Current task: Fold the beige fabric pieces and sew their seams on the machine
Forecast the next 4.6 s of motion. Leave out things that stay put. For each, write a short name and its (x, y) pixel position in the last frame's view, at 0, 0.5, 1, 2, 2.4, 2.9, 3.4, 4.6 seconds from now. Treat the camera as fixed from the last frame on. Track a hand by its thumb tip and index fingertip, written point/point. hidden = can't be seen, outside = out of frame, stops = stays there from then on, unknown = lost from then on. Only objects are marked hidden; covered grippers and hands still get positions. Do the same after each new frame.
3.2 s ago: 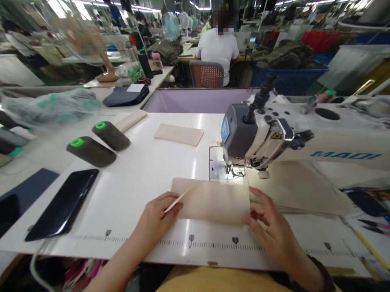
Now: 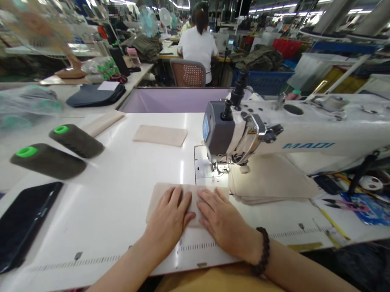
beige fabric piece: (190, 204) (182, 205) (201, 179) (203, 166) (201, 162) (198, 157) (196, 152) (185, 187)
left hand: (191, 209)/(191, 193) (161, 211)/(162, 193) (206, 190)/(208, 181) (211, 178)/(211, 172) (214, 187)/(211, 188) (214, 180)/(212, 181) (210, 173)/(211, 174) (217, 199)/(213, 198)
right hand: (202, 215)/(196, 204) (199, 224)/(195, 205) (220, 200)/(215, 195) (221, 191)/(216, 183) (221, 191)/(216, 185) (221, 188)/(216, 177) (221, 187)/(217, 178) (227, 189)/(221, 191)

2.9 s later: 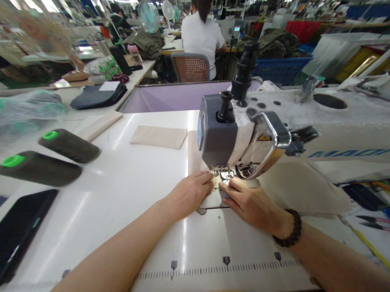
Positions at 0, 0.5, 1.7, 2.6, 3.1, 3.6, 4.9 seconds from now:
beige fabric piece: (198, 162) (196, 156) (183, 197) (181, 172) (180, 166) (163, 152) (201, 168)
left hand: (216, 189)/(215, 191) (212, 181)/(213, 182) (220, 214)/(216, 210) (211, 189)/(215, 185) (208, 182)/(212, 181) (160, 149)/(172, 130) (211, 189)/(215, 188)
right hand: (225, 198)/(219, 186) (225, 198)/(220, 187) (232, 202)/(225, 203) (235, 194)/(221, 187) (236, 194)/(223, 190) (234, 195)/(222, 193) (231, 198)/(220, 194)

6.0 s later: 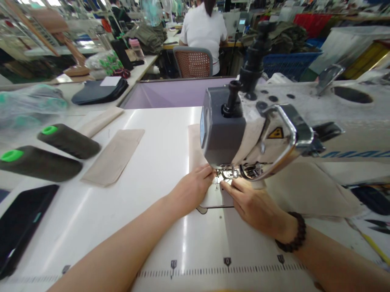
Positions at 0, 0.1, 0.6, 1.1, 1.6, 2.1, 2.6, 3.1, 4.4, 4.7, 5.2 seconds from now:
beige fabric piece: (197, 154) (198, 154) (180, 178) (186, 198) (184, 179) (183, 164) (185, 163) (162, 111) stops
beige fabric piece: (308, 188) (308, 188) (308, 188) (308, 188) (308, 188) (308, 188) (308, 188) (308, 188) hidden (315, 203) (203, 279)
left hand: (212, 182)/(215, 183) (213, 181)/(215, 181) (220, 199)/(213, 191) (215, 219)/(223, 210) (213, 198)/(219, 189) (213, 180)/(213, 181) (210, 184)/(210, 180) (190, 193)/(203, 184) (194, 256)/(211, 238) (209, 257)/(230, 238) (160, 266)/(181, 254)
right hand: (236, 193)/(221, 184) (236, 193)/(221, 185) (235, 194)/(220, 186) (235, 210)/(231, 214) (236, 197)/(223, 193) (236, 195)/(223, 189) (235, 197)/(221, 187) (272, 192)/(271, 197) unknown

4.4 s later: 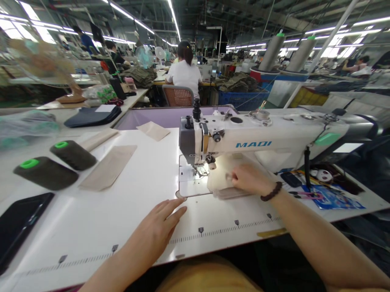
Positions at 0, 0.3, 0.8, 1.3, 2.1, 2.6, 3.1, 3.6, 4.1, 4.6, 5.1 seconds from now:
beige fabric piece: hidden (240, 173) (178, 216) (170, 194) (168, 198) (169, 198) (167, 199) (167, 203) (166, 205) (160, 208) (178, 185)
left hand: (175, 218)/(186, 208) (184, 213)/(196, 198) (150, 231)/(166, 224) (147, 205)/(151, 212) (146, 211)/(149, 202) (146, 210)/(149, 202) (144, 210)/(148, 205) (144, 214)/(147, 209) (169, 210)/(168, 198) (152, 213)/(146, 193) (183, 198)/(181, 181)

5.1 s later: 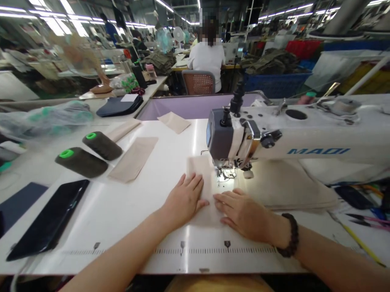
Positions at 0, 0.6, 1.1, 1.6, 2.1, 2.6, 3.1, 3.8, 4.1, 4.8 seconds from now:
beige fabric piece: (203, 191) (208, 172) (208, 169) (207, 169) (203, 158) (202, 157) (190, 190) (190, 175) (189, 167) hidden
left hand: (206, 202)/(204, 182) (217, 188)/(219, 180) (217, 183)/(218, 179) (218, 196)/(219, 192) (217, 179)/(218, 181) (216, 179)/(214, 183) (218, 207)/(219, 203) (213, 190)/(219, 185) (213, 179)/(215, 181) unknown
right hand: (220, 219)/(214, 208) (225, 198)/(222, 191) (225, 198)/(223, 188) (227, 199)/(224, 195) (226, 194)/(223, 186) (227, 194)/(223, 187) (231, 195)/(225, 198) (234, 190)/(224, 188) stops

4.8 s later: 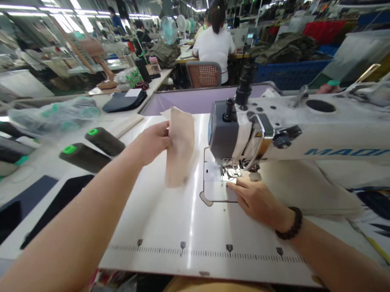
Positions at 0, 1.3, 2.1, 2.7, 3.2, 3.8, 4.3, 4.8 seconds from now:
beige fabric piece: hidden (209, 167) (205, 154) (190, 162) (194, 188) (192, 170) (191, 165) (178, 141)
right hand: (239, 192)/(228, 189) (237, 194)/(226, 191) (239, 190)/(226, 179) (239, 189)/(226, 182) (238, 204)/(234, 210) (237, 191)/(226, 182) (239, 190)/(226, 182) (277, 189)/(279, 194)

